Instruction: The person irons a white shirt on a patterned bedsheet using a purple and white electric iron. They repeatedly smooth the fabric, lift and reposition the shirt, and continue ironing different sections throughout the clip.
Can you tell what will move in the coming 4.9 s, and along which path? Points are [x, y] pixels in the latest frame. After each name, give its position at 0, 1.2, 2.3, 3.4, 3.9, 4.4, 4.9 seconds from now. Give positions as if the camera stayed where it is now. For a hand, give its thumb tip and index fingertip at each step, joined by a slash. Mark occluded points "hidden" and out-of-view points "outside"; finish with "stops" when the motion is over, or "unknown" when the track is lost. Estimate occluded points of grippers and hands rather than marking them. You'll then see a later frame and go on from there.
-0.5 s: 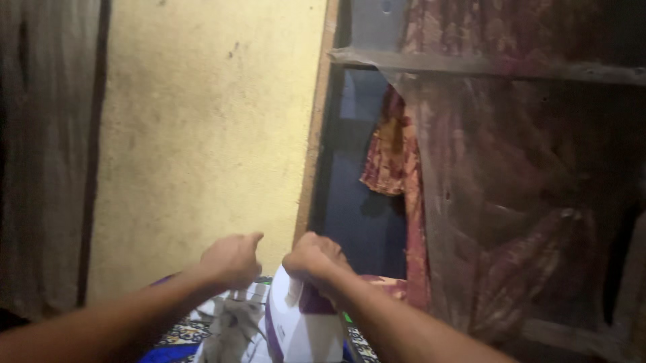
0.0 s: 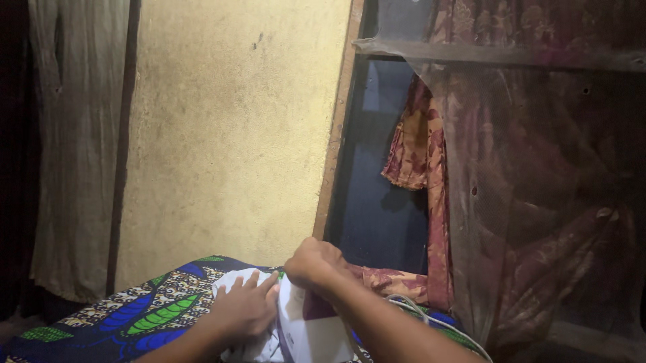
purple and white electric iron: [314, 319] [299, 309] [312, 328] [300, 337] [302, 327] [292, 322] [286, 329]
white shirt: [252, 313] [256, 318] [251, 311] [241, 306] [243, 307] [241, 303] [233, 306]
left hand: [276, 293]/[272, 273] [254, 315]/[251, 294] [258, 307]/[254, 293] [251, 316]/[249, 294] [247, 310]/[246, 295] [246, 309]/[247, 292] [243, 320]/[245, 299]
right hand: [295, 263]/[306, 259] [290, 275]/[299, 262] [287, 282]/[283, 272] [281, 284]/[281, 280] [282, 287]/[274, 278] [274, 269]/[279, 269] [273, 281]/[277, 281]

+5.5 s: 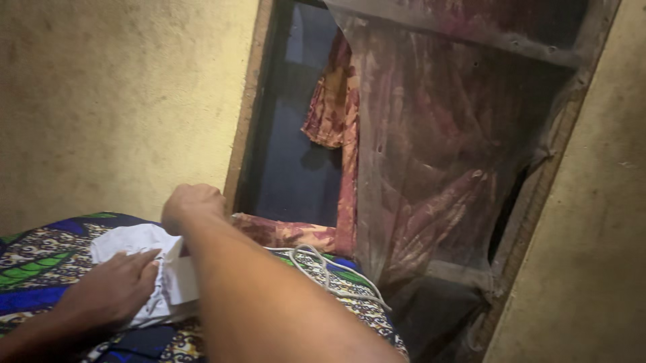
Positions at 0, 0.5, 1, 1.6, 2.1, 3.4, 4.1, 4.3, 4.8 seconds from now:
purple and white electric iron: [184, 265] [248, 262] [303, 294] [325, 275] [325, 275] [325, 275] hidden hidden hidden
white shirt: [139, 267] [156, 273] [154, 274] [181, 240] [225, 203] [219, 125] [206, 134] [206, 128] [227, 165]
left hand: [152, 283]/[153, 260] [147, 260]/[134, 271] [147, 237]/[144, 236] [215, 141]/[227, 133] [237, 115]/[234, 115] outside outside outside [162, 34]/[182, 59]
right hand: [178, 219]/[188, 211] [228, 223]/[244, 223] [292, 269]/[301, 260] [208, 150]/[208, 143] [270, 65]/[256, 56] outside [391, 42]/[390, 37] [377, 41]/[387, 44] [297, 29]/[296, 43]

